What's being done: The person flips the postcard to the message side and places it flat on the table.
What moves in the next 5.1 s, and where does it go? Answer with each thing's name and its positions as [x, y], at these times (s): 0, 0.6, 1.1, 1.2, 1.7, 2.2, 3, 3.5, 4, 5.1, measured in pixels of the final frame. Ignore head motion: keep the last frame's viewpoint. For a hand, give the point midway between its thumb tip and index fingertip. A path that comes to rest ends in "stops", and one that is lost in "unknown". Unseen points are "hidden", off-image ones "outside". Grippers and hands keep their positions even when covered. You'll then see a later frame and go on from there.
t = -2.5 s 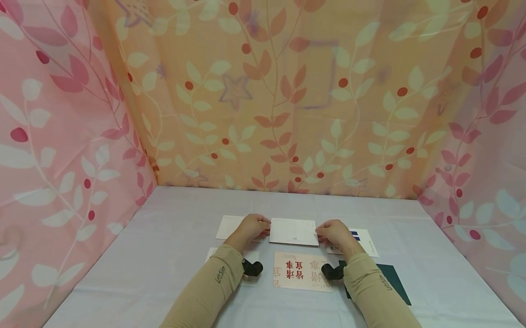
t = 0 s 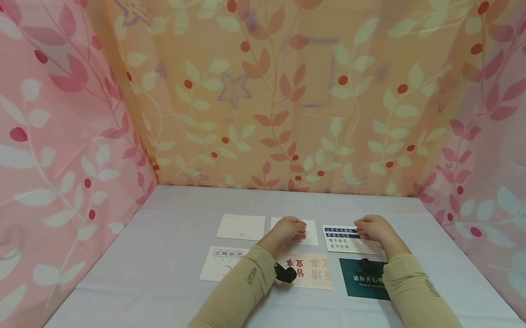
left hand: [305, 228] [317, 231] [322, 232] [322, 232] [322, 232] [323, 231] [325, 233] stops
right hand: [356, 225] [371, 230] [375, 233] [375, 234] [375, 234] [374, 235] [373, 236] [373, 237] [371, 239] [374, 235]

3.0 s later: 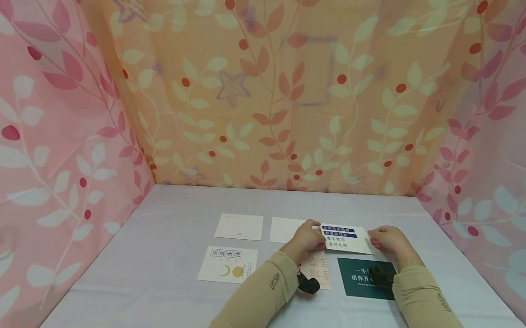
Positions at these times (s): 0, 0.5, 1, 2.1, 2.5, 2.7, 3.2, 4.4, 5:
white postcard with blue text bands: [347, 239] [347, 238] [345, 237] [349, 234] [350, 233] [351, 233] stops
right hand: [371, 236] [371, 236] [369, 238] [373, 235] [374, 233] [375, 232] stops

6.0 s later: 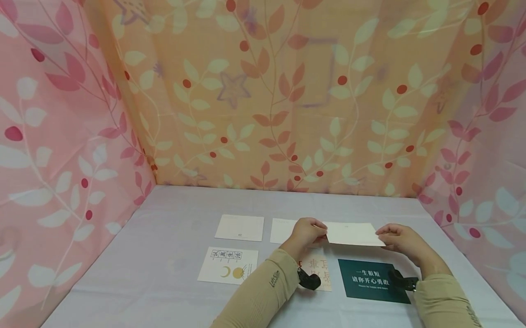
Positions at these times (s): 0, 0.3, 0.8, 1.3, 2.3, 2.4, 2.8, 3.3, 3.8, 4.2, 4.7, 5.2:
left hand: [327, 232] [326, 231] [320, 226] [323, 230] [322, 230] [323, 230] [322, 229] [322, 231] [321, 231] [320, 230] [301, 226] [295, 228]
right hand: [376, 236] [376, 236] [374, 237] [374, 237] [376, 239] [376, 239] [378, 241] [377, 241] [378, 241] [377, 237] [363, 233] [339, 229]

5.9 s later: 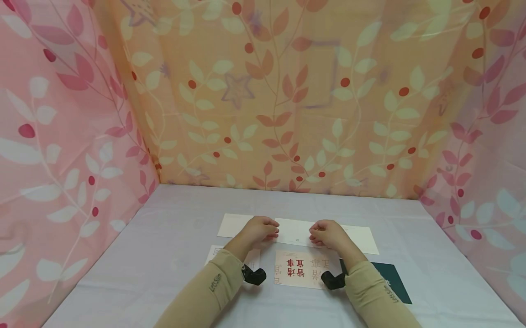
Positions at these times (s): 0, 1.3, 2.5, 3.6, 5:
left hand: [277, 228] [238, 230] [210, 241] [205, 245] [210, 249]
right hand: [309, 233] [269, 250] [260, 257] stops

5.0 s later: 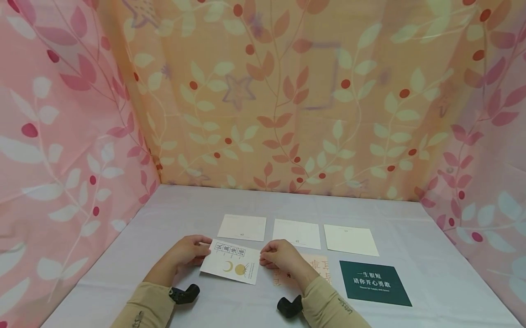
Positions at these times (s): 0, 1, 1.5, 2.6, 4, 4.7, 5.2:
white postcard with gold moon and sun: [232, 261] [232, 257] [233, 256] [235, 252] [238, 247] stops
left hand: [210, 249] [208, 248] [209, 250] [210, 248] [211, 244] [209, 242] [208, 239]
right hand: [259, 258] [258, 257] [258, 258] [260, 256] [262, 250] stops

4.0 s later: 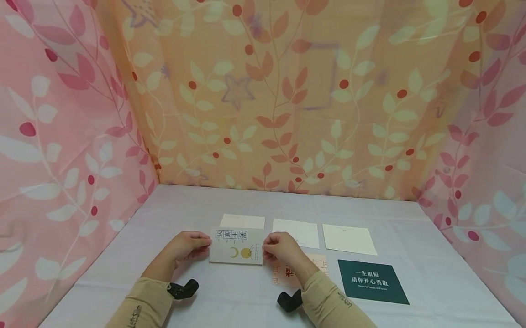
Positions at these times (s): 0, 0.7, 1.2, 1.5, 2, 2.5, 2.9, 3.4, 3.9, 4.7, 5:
white postcard with gold moon and sun: [237, 246] [237, 243] [236, 242] [236, 241] [237, 244] [234, 248] [235, 251] [234, 253] stops

